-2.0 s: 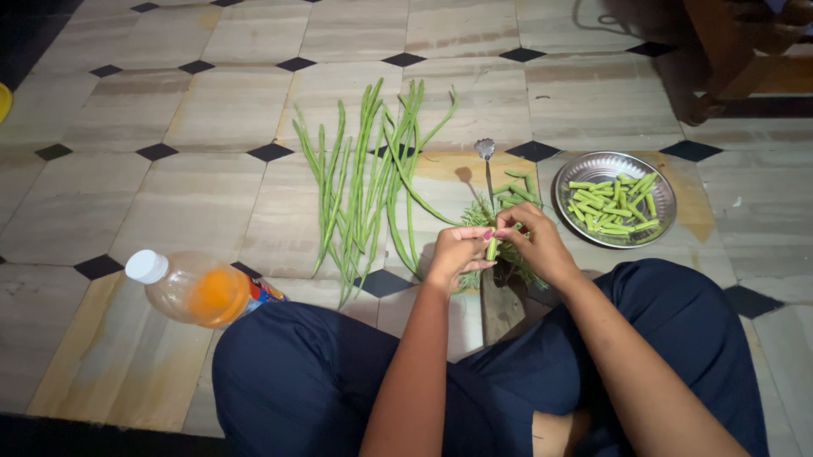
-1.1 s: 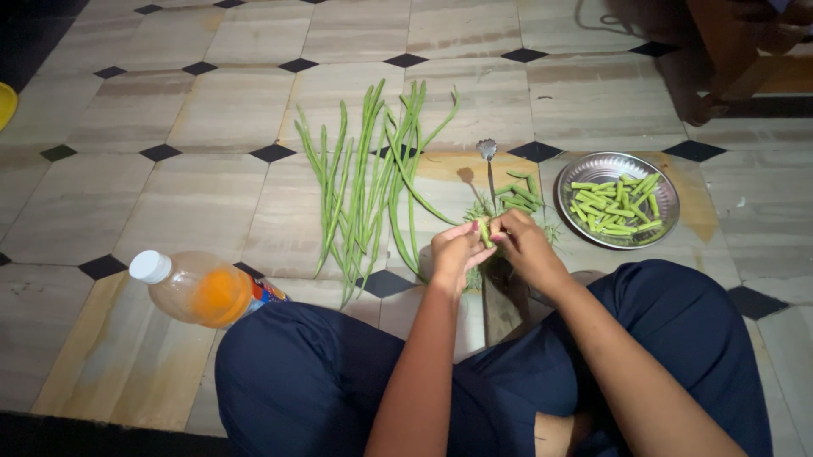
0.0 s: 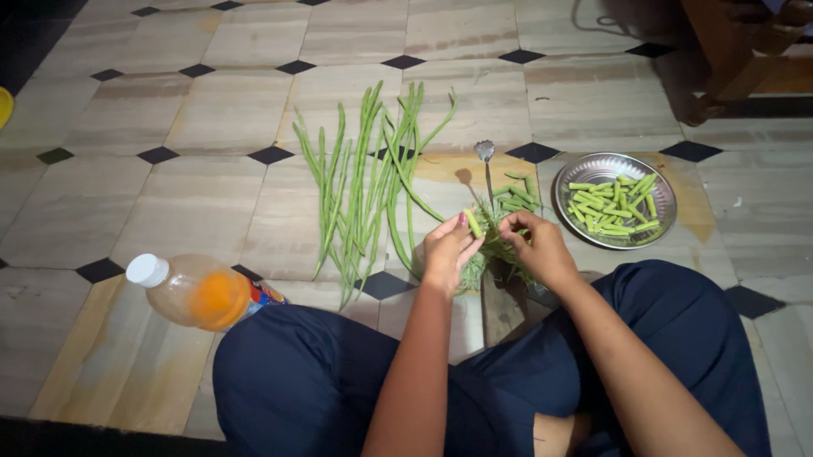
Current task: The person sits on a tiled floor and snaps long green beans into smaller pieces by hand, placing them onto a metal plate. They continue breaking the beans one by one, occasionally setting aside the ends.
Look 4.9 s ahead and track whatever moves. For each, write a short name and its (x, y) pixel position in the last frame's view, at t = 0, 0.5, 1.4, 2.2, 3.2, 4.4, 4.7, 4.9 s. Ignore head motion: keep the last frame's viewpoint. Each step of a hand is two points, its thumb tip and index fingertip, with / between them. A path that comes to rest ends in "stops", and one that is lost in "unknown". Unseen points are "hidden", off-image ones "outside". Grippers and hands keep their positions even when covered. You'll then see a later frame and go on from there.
short green bean piece: (474, 223) (487, 232) (492, 242) (489, 242) (490, 248) (488, 240) (491, 244) (492, 247)
left hand: (464, 219)/(472, 212) (481, 225)/(488, 221) (488, 237)/(494, 230) (485, 235)/(491, 232) (489, 240)/(495, 239) (481, 238)/(487, 230) (486, 238)/(491, 232) (489, 237)/(493, 236)

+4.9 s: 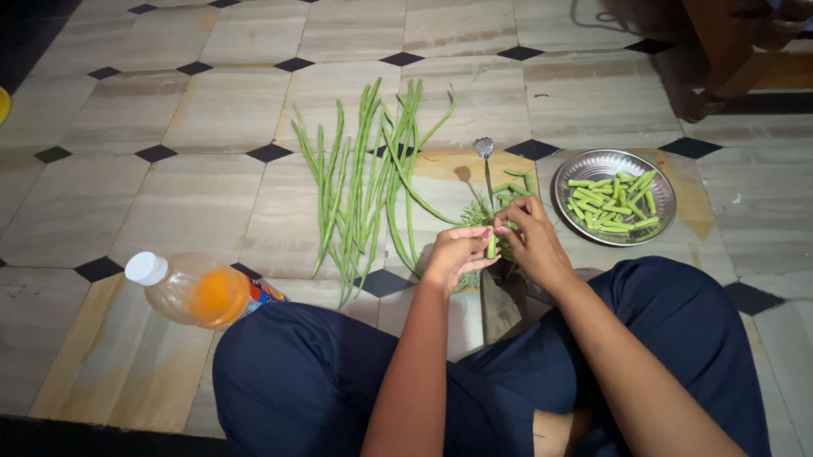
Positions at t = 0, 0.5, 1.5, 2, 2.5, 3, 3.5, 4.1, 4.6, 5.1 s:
short green bean piece: (492, 244) (486, 237) (455, 219) (471, 225) (479, 230) (490, 237) (490, 236) (491, 239) stops
left hand: (488, 234)/(492, 232) (479, 234)/(485, 228) (446, 212)/(453, 206) (465, 216)/(472, 211) (474, 224)/(484, 216) (486, 231)/(491, 223) (485, 229)/(492, 223) (487, 232)/(494, 226) (487, 237)/(494, 235) (487, 235)/(494, 235)

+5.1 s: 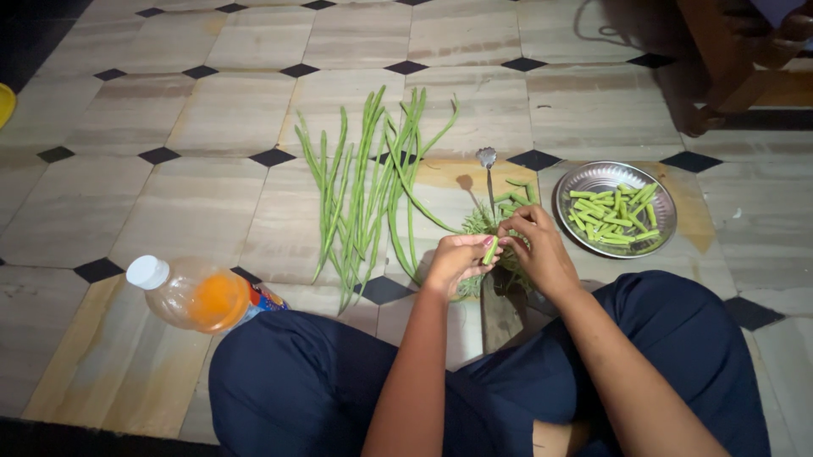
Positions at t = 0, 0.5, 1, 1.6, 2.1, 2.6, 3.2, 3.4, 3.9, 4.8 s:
short green bean piece: (490, 250) (490, 249) (491, 251) (492, 260) (488, 257) (493, 256) (448, 229) (460, 235) (473, 236) (480, 241)
left hand: (490, 242)/(497, 242) (489, 240)/(495, 240) (491, 242)/(496, 242) (489, 251)/(493, 248) (487, 246)/(491, 244) (489, 246)/(494, 244) (440, 226)/(446, 219) (452, 225)/(461, 220) (464, 228)/(465, 220) (478, 236)/(476, 235)
right hand: (506, 242)/(503, 229) (503, 240)/(503, 228) (505, 243)/(505, 231) (507, 252)/(495, 238) (497, 249)/(494, 238) (499, 246)/(499, 240) (502, 247)/(506, 244) (511, 240)/(519, 233) (495, 248)/(493, 238) (491, 254)/(496, 246)

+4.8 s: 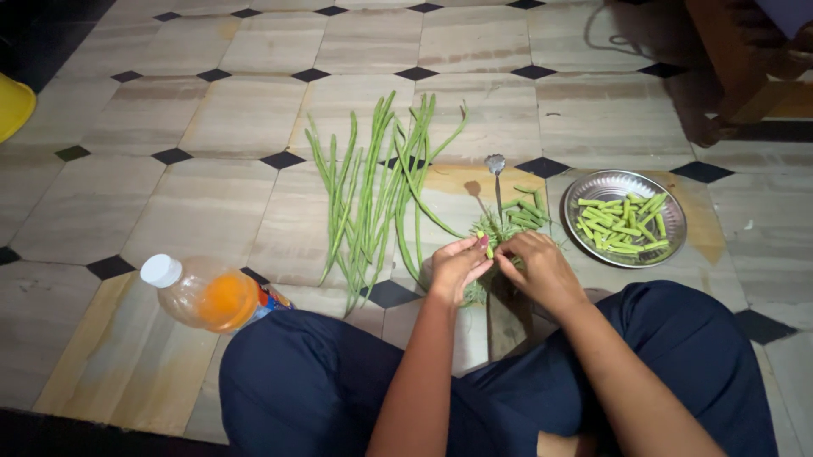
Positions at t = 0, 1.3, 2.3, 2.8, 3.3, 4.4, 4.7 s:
short green bean piece: (486, 246) (491, 253) (500, 266) (489, 252) (495, 258) (498, 261) (485, 253)
left hand: (484, 241)/(482, 240) (490, 247)/(491, 244) (499, 262)/(504, 259) (485, 243)/(495, 242) (493, 250)/(498, 249) (492, 258)/(496, 252) (480, 247)/(485, 243)
right hand: (498, 259)/(502, 252) (497, 270)/(502, 255) (526, 241)/(533, 230) (518, 249)/(516, 242) (508, 246)/(510, 238) (505, 250)/(504, 240) (498, 260)/(495, 251)

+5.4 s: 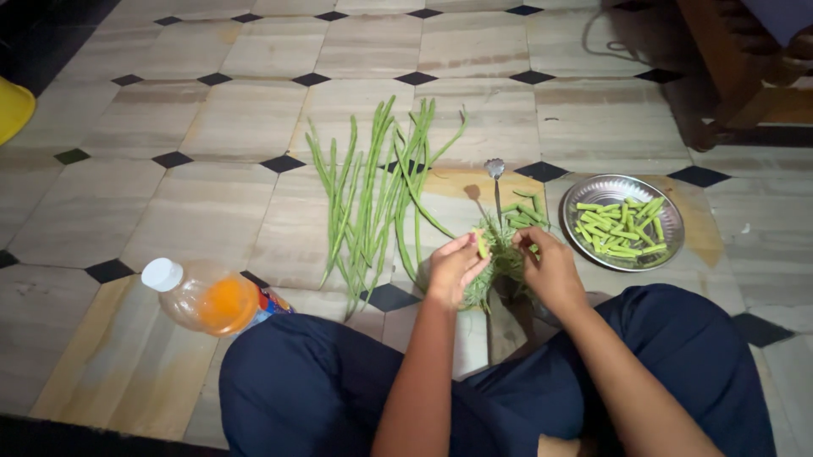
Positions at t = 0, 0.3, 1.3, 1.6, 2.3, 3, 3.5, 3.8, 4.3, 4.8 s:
short green bean piece: (481, 244) (497, 255) (501, 264) (489, 257) (492, 249) (497, 262) (494, 268) (490, 264) (448, 239) (466, 240)
left hand: (474, 243)/(479, 234) (493, 251)/(495, 244) (499, 252)/(503, 254) (483, 250)/(489, 247) (487, 246)/(497, 239) (496, 254)/(504, 252) (495, 256)/(500, 259) (488, 254)/(493, 256) (438, 232)/(447, 228) (465, 237)/(470, 227)
right hand: (524, 249)/(518, 235) (506, 251)/(506, 235) (510, 251)/(509, 241) (505, 260)/(501, 253) (511, 245)/(514, 233) (511, 253)/(507, 241) (512, 258)/(505, 250) (505, 261)/(500, 251) (512, 287)/(501, 278) (526, 252)/(525, 238)

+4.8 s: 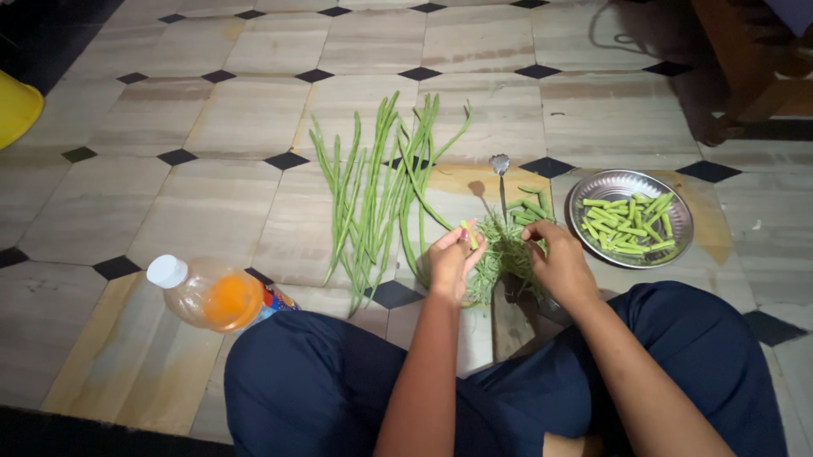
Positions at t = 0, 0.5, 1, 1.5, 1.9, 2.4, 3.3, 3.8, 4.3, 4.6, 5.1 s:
short green bean piece: (470, 236) (483, 241) (489, 247) (499, 258) (485, 249) (480, 244) (486, 251) (491, 255) (486, 248) stops
left hand: (469, 233)/(474, 224) (482, 245)/(485, 232) (487, 247)/(489, 242) (497, 254)/(501, 253) (479, 251)/(491, 242) (476, 240)/(483, 234) (485, 246)/(487, 244) (489, 252)/(494, 248) (482, 247)/(494, 240) (484, 243)/(489, 237) (486, 242)/(490, 239)
right hand: (531, 248)/(530, 234) (499, 259)/(500, 251) (499, 265)/(504, 255) (514, 250)/(521, 243) (547, 236)/(549, 233) (496, 258)/(498, 244) (498, 265)/(500, 255) (496, 267)/(501, 253) (529, 242)/(530, 236) (513, 245)/(513, 240) (506, 260)/(504, 252)

